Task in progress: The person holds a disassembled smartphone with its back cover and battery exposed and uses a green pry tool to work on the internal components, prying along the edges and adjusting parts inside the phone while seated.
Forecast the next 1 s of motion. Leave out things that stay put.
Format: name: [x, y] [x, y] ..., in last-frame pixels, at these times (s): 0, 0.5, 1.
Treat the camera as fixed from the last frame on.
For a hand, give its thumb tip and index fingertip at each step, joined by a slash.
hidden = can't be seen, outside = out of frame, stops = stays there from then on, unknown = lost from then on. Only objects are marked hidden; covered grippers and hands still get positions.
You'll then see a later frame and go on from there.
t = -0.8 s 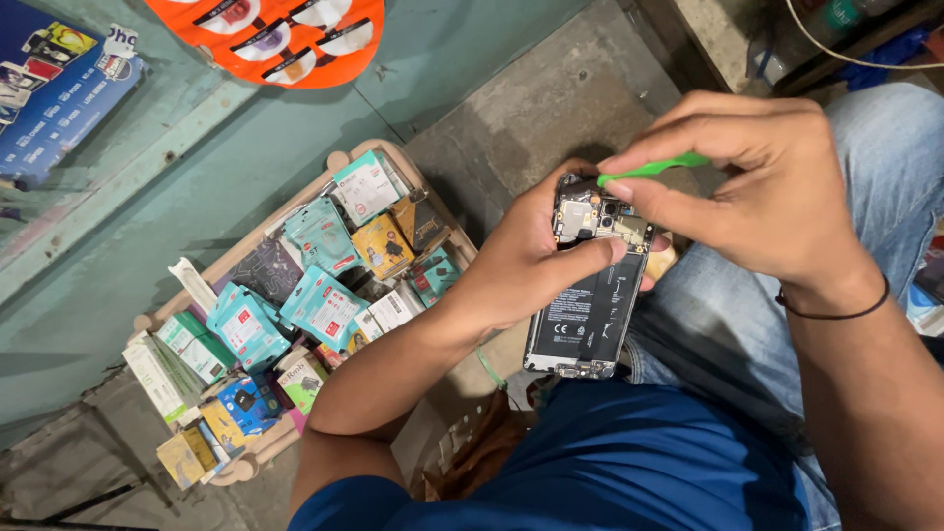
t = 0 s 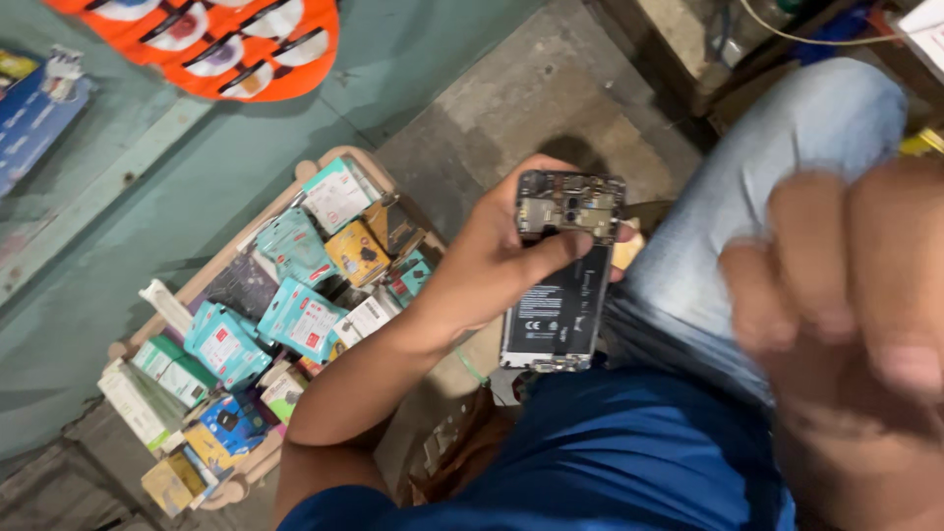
disassembled smartphone: [562, 271] [551, 279] [545, 281]
left hand: [591, 237]/[597, 194] [585, 244]/[583, 202] [577, 246]/[578, 202]
right hand: [935, 312]/[906, 364] outside outside

